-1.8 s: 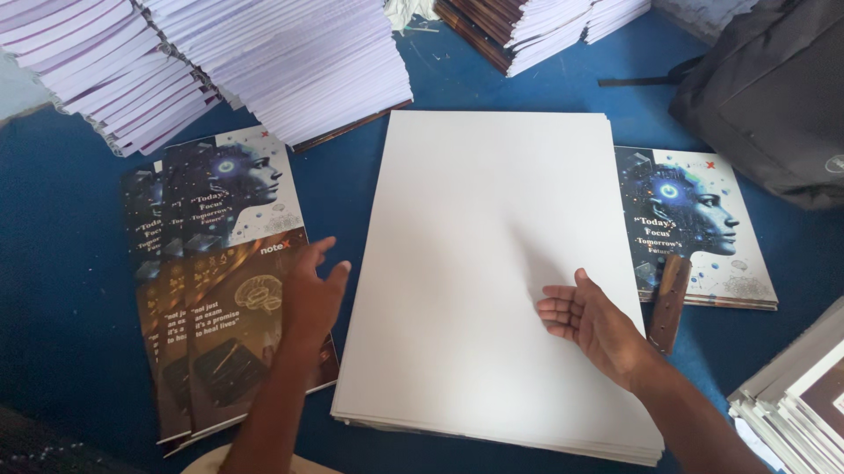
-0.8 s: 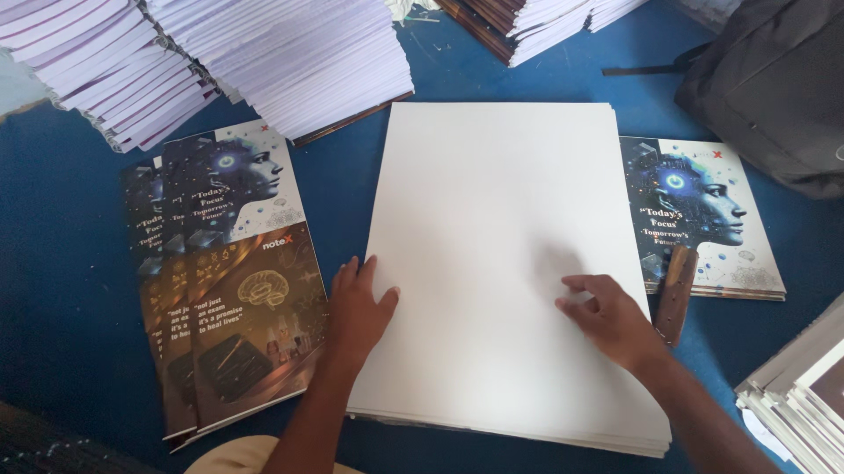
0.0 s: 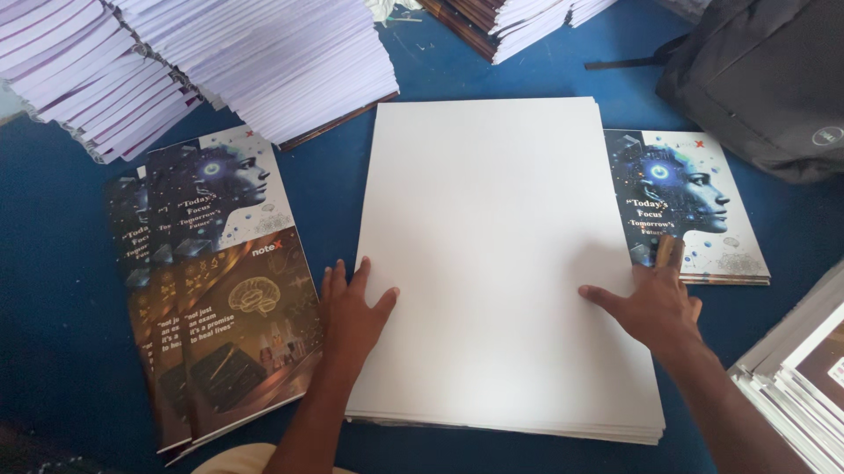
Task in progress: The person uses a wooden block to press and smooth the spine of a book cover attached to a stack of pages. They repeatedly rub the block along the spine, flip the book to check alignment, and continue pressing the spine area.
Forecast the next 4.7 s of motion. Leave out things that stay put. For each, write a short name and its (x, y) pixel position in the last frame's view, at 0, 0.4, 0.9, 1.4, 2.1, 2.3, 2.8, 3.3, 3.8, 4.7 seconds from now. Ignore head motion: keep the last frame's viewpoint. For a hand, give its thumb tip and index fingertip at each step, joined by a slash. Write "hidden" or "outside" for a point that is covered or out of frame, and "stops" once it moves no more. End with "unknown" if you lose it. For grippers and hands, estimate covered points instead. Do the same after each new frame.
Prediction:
printed book cover sheet with white inside: (493, 258) (499, 257) (502, 255) (506, 250) (507, 249) (511, 250) (531, 254) (546, 255) (555, 259) (550, 262)
left hand: (397, 294)/(364, 260) (398, 294)/(364, 259) (399, 295)/(365, 261) (371, 273)/(345, 256) (367, 275)/(356, 263) (370, 275)/(359, 261) (388, 279)/(380, 261) (403, 280)/(395, 261) (421, 284)/(412, 266) (434, 289)/(425, 269)
right hand: (581, 290)/(630, 267) (596, 284)/(644, 270) (616, 270)/(646, 256) (631, 264)/(637, 260) (640, 266)/(641, 263) (645, 267)/(650, 265) (667, 265)/(674, 259) (687, 260)/(692, 252) (673, 246)/(679, 247) (632, 267)/(615, 234)

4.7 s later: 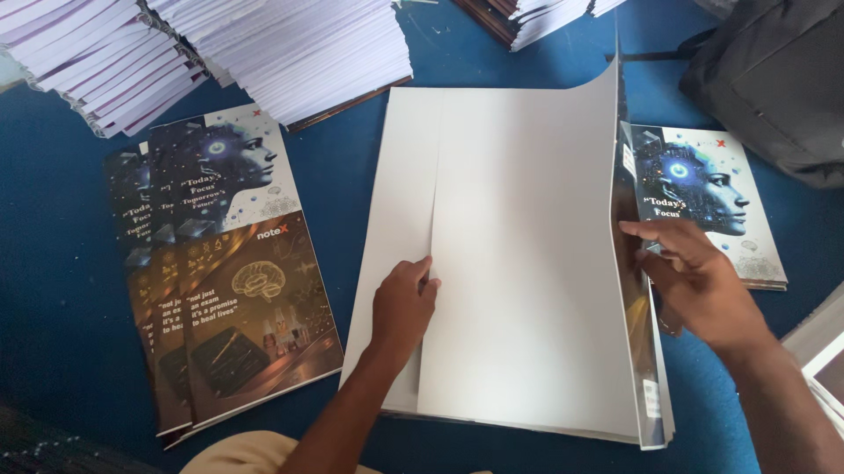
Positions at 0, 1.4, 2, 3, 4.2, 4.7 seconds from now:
printed book cover sheet with white inside: (561, 257) (560, 243) (544, 240) (521, 241) (509, 245) (508, 244)
left hand: (438, 281)/(429, 260) (442, 287)/(446, 263) (442, 293)/(462, 276) (454, 275)/(451, 276) (447, 277)/(431, 244) (446, 282)/(434, 243)
right hand: (643, 264)/(626, 230) (573, 277)/(609, 223) (542, 273)/(589, 219) (517, 272)/(545, 224) stops

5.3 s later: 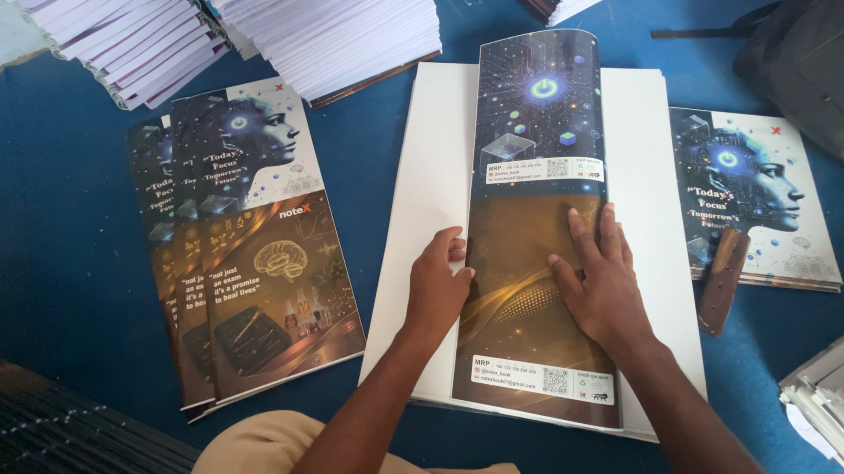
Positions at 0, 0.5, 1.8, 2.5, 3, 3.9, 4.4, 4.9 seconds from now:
left hand: (470, 272)/(460, 231) (470, 273)/(460, 231) (497, 261)/(489, 252) (531, 230)/(507, 211) (527, 229)/(505, 211) (526, 230)/(525, 192) stops
right hand: (552, 263)/(575, 212) (552, 263)/(571, 213) (547, 264)/(570, 217) (545, 266)/(566, 220) (545, 267)/(565, 221) (544, 266)/(563, 222) (541, 270)/(587, 203) (555, 246)/(606, 211)

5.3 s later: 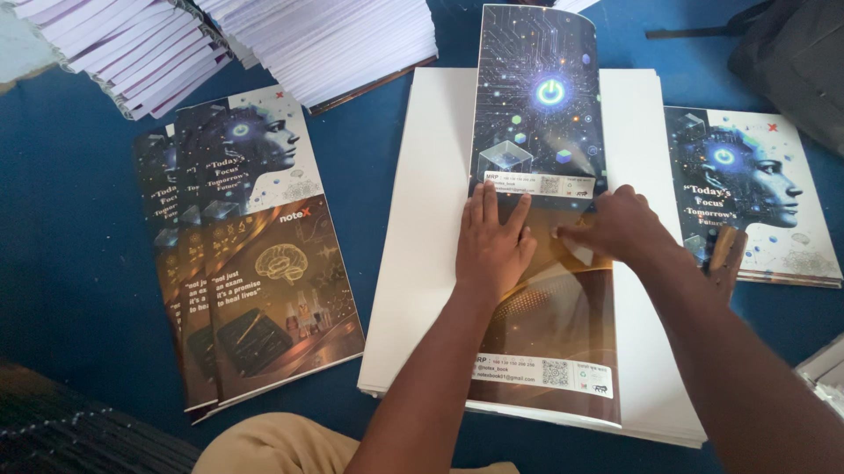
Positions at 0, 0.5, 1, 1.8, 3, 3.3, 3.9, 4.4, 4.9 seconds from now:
dark brown wooden block: (725, 267) (725, 267) (725, 267) (725, 267) (712, 279) (712, 277) (705, 236) (613, 225) (604, 233)
right hand: (556, 237)/(599, 228) (566, 237)/(599, 218) (583, 239)/(611, 230) (615, 244)/(625, 224) (705, 269)/(724, 282) (699, 275)/(721, 288) (694, 238)/(718, 224) (606, 236)/(601, 203) (598, 246)/(596, 213)

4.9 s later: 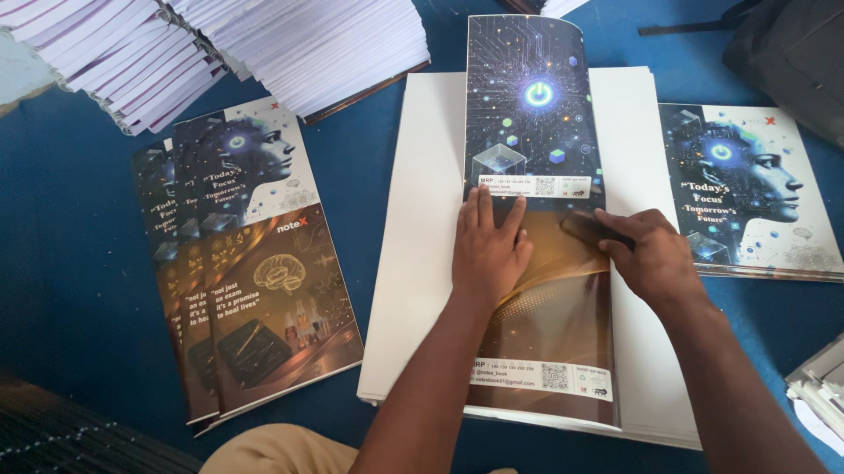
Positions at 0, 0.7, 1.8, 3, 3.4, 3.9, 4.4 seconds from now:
dark brown wooden block: (601, 233) (602, 202) (595, 165) (592, 144) (590, 137) (588, 130) (584, 122)
right hand: (603, 246)/(600, 212) (606, 214)/(604, 186) (597, 178)/(598, 153) (592, 159)/(600, 134) (590, 153)/(599, 128) (589, 146)/(598, 122) (584, 139)/(593, 115)

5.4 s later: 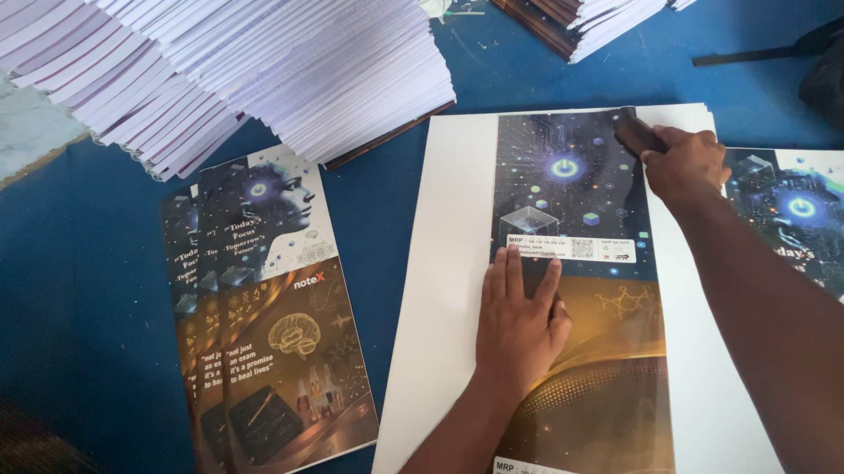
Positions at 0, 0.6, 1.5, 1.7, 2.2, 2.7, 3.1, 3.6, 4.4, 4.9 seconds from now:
dark brown wooden block: (642, 140) (640, 132) (637, 132) (634, 139) (631, 151) (630, 162) (634, 169) (637, 178) (644, 196) (647, 207)
right hand: (645, 156)/(656, 128) (639, 146)/(652, 120) (636, 145)/(647, 119) (635, 154)/(647, 128) (630, 167)/(640, 140) (631, 175)/(641, 148) (634, 183)/(644, 154) (637, 193)/(647, 164) (646, 212)/(653, 182) (649, 223)/(654, 190)

